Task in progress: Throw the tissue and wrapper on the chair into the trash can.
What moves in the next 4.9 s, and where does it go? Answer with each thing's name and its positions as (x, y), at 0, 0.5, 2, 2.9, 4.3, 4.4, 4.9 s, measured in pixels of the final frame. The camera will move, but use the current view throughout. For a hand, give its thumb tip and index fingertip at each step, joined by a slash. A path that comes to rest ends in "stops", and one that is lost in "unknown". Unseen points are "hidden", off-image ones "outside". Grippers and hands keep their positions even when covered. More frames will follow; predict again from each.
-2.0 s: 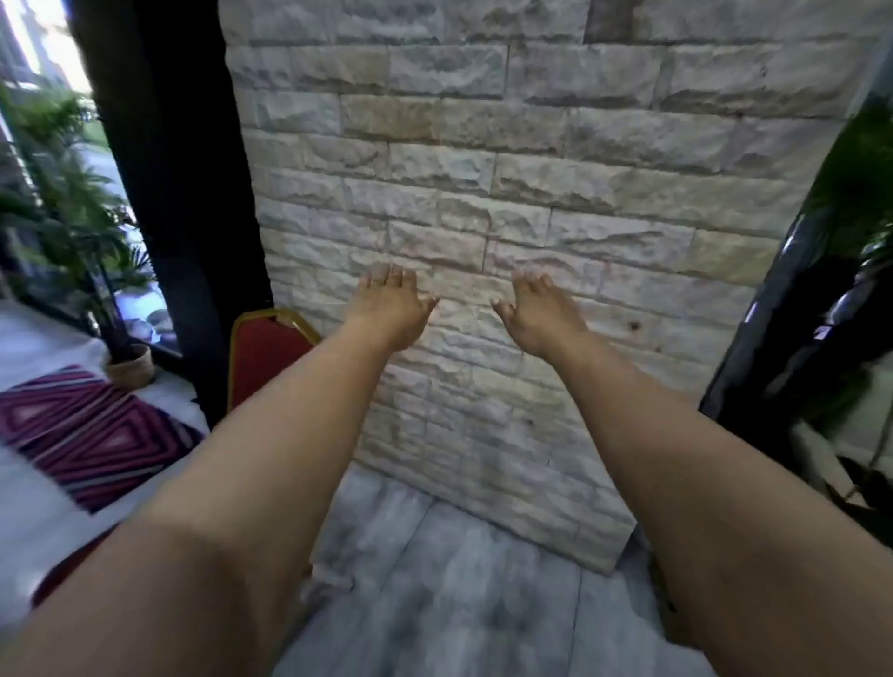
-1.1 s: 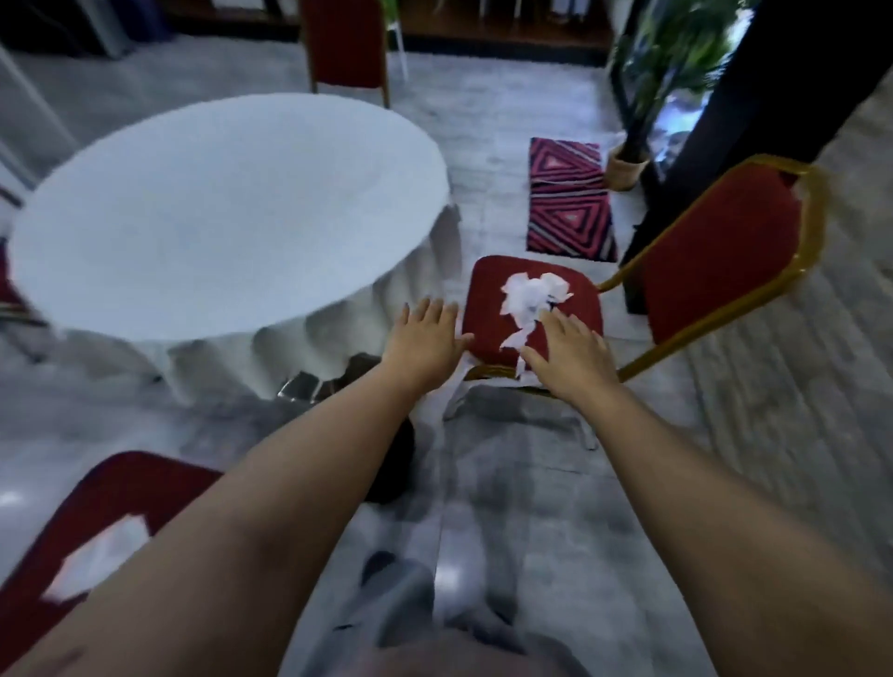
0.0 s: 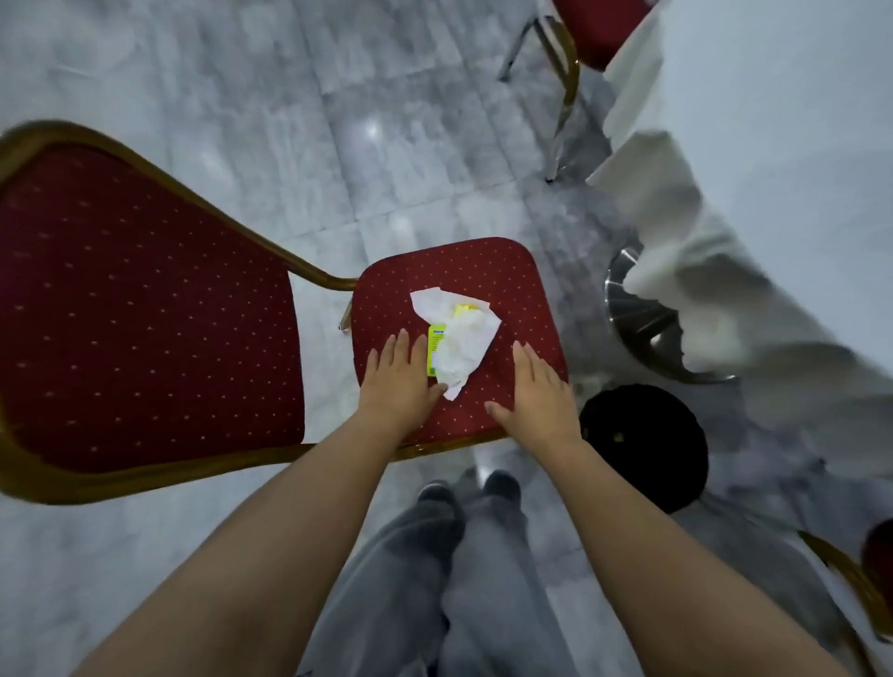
white tissue with green-yellow wrapper: (455, 335) (450, 329) (614, 446) (621, 458) stops
left hand: (444, 377)/(420, 330) (466, 372)/(419, 331) (619, 461)/(616, 447) (675, 463)/(657, 440) outside outside outside
right hand: (487, 398)/(523, 340) (460, 357)/(474, 295) (628, 468)/(638, 453) (710, 486)/(726, 474) outside outside outside

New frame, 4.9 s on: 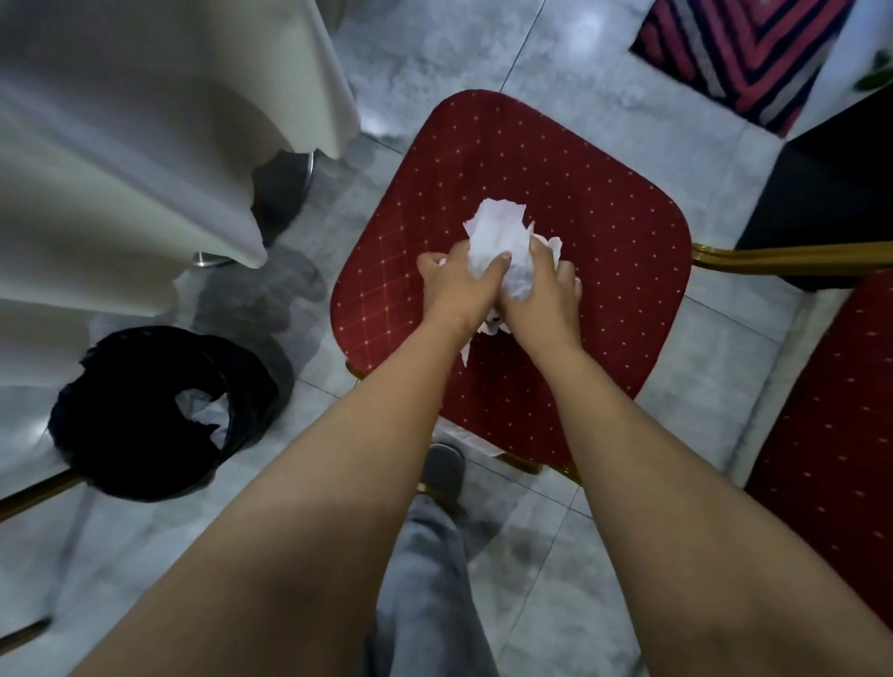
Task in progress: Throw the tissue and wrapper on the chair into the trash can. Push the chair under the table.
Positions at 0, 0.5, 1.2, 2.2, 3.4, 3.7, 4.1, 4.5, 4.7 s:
crumpled white tissues: (505, 255) (418, 298) (150, 411) (146, 435) stops
left hand: (512, 252)/(485, 256) (377, 314)/(391, 320) (32, 460)/(55, 446) outside unknown
right hand: (492, 282)/(529, 238) (373, 348)/(408, 301) (58, 467)/(100, 416) outside unknown

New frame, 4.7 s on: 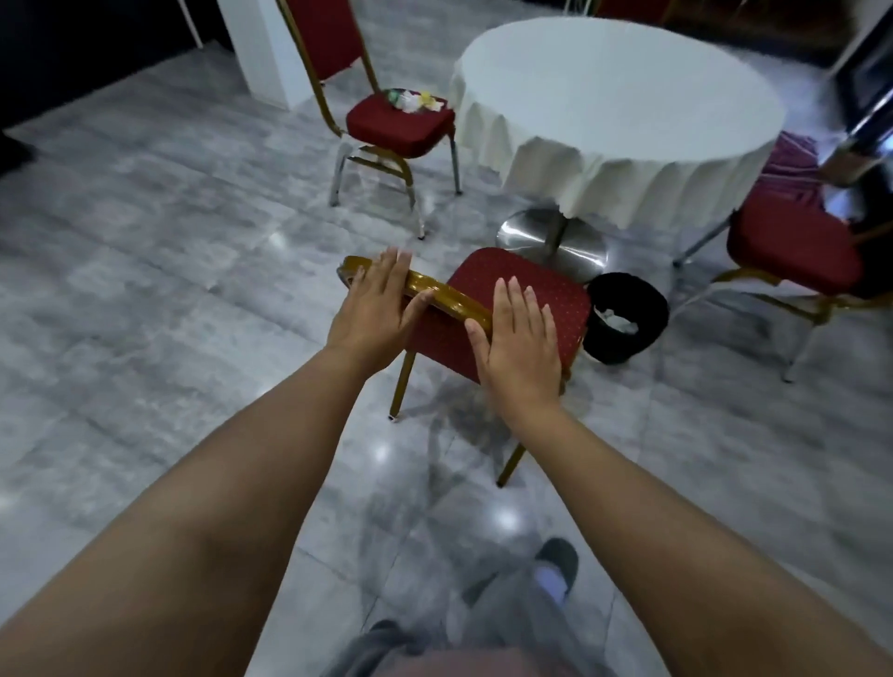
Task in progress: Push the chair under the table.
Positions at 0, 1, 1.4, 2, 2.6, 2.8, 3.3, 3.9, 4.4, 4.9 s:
red chair with gold frame: (463, 335) (500, 293) (506, 262) (518, 234) (525, 222) (527, 221) (813, 169) stops
left hand: (427, 290)/(403, 249) (480, 205)/(454, 174) (501, 158)/(477, 131) (512, 125)/(490, 101) (520, 116)/(498, 96) (529, 116)/(515, 93) (710, 168)/(698, 148) outside outside outside
right hand: (474, 320)/(506, 282) (517, 225)/(538, 197) (533, 175)/(551, 154) (541, 140)/(561, 125) (550, 132)/(583, 125) (557, 136)/(585, 126) (754, 202)/(781, 193) outside outside outside

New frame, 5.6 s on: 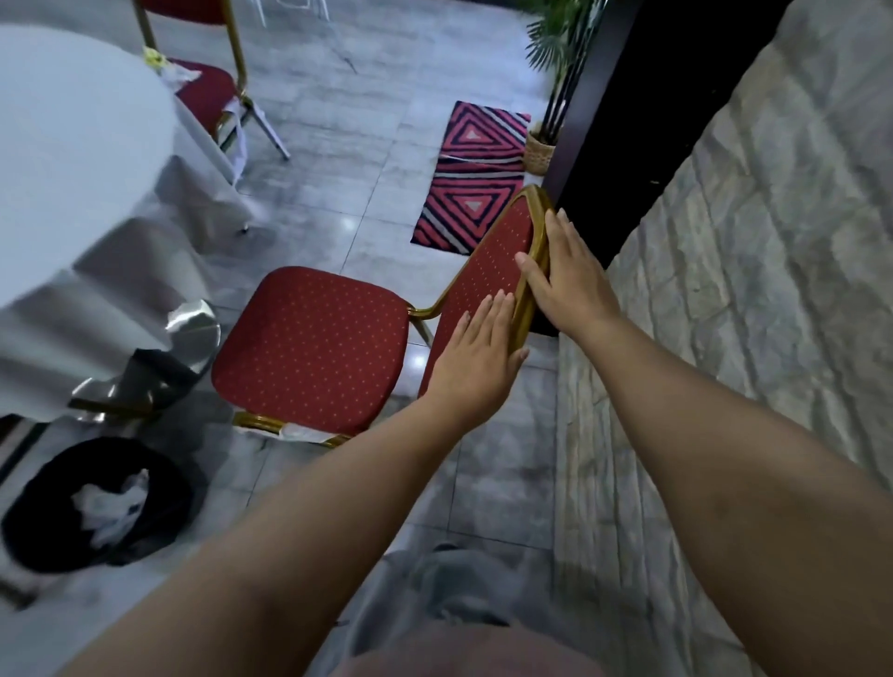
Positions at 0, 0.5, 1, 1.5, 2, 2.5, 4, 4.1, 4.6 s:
red chair with gold frame and white-wrapped legs: (398, 360) (383, 351) (334, 333) (296, 297) (279, 277) (268, 272) (300, 311) stops
black trash can: (98, 504) (98, 504) (98, 504) (98, 504) (98, 504) (98, 504) (98, 504) (98, 504) (77, 501)
left hand: (523, 344)/(504, 295) (486, 328)/(469, 279) (381, 296)/(366, 249) (288, 260)/(270, 216) (257, 235)/(230, 198) (261, 220)/(228, 191) outside outside outside
right hand: (519, 252)/(553, 211) (480, 242)/(519, 195) (374, 208)/(405, 163) (284, 181)/(314, 135) (251, 163)/(282, 116) (251, 150)/(281, 106) (44, 509)/(56, 476) (44, 509)/(57, 478) (94, 490)/(114, 461)

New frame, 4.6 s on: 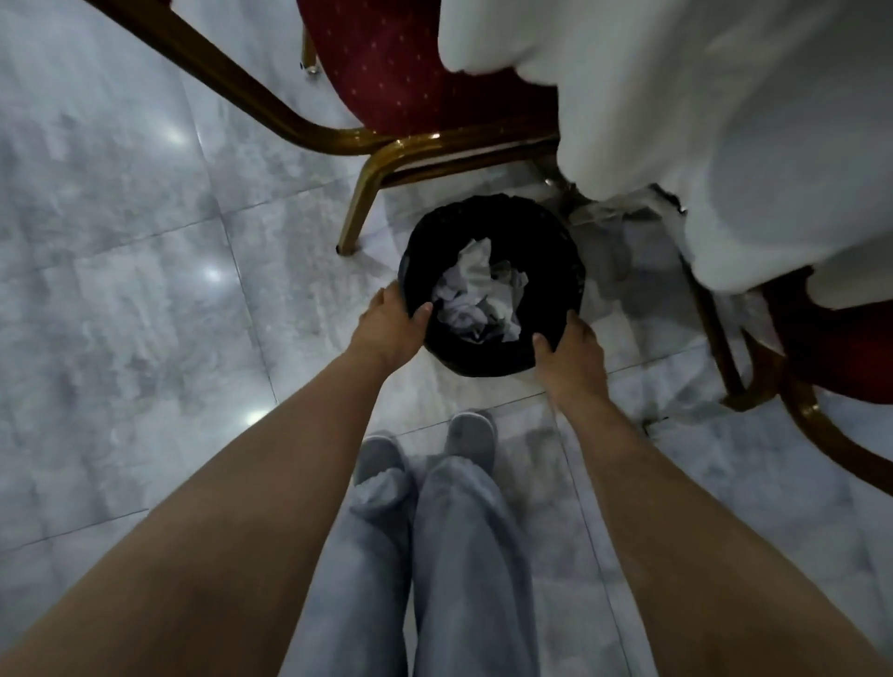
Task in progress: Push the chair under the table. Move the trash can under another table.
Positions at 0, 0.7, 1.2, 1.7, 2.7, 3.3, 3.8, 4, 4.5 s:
black trash can: (491, 285) (476, 303) (526, 408) outside outside outside outside outside outside
left hand: (428, 302)/(392, 279) (403, 267)/(398, 296) (416, 347)/(400, 359) outside outside outside outside unknown
right hand: (540, 332)/(576, 310) (536, 311)/(562, 316) (676, 504)/(697, 501) outside outside outside outside outside outside

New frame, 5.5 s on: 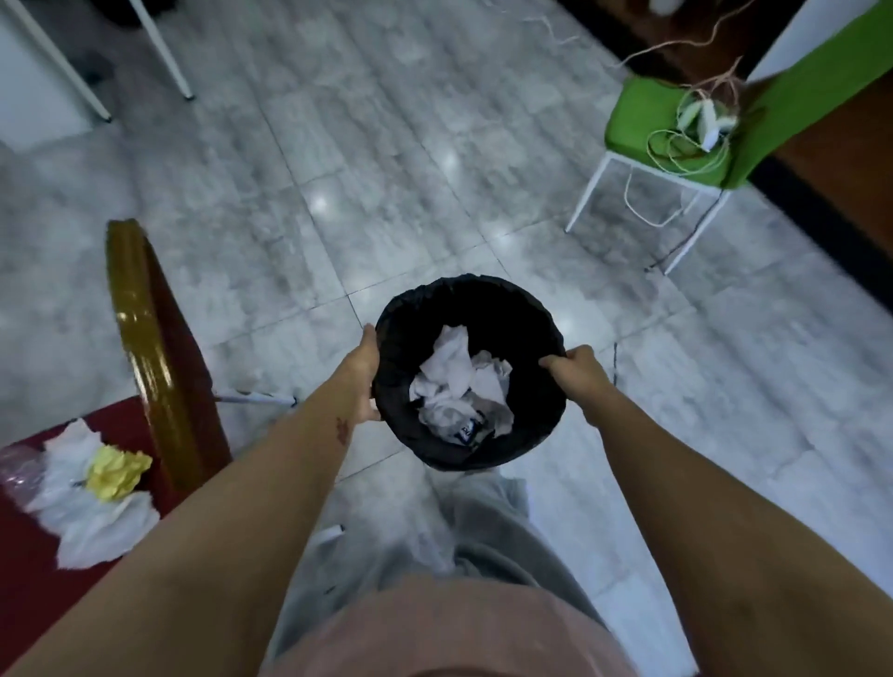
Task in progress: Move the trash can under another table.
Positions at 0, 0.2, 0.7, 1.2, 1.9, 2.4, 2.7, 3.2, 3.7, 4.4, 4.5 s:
black trash can: (469, 371) (453, 285) (313, 171) (148, 114) outside outside outside outside outside outside outside
left hand: (369, 313)/(402, 348) (352, 240)/(390, 273) (215, 143)/(259, 167) (21, 97)/(80, 115) outside outside outside outside outside outside outside
right hand: (537, 349)/(554, 353) (510, 258)/(525, 263) (360, 146)/(375, 151) (178, 82)/(199, 92) outside outside outside outside outside outside outside

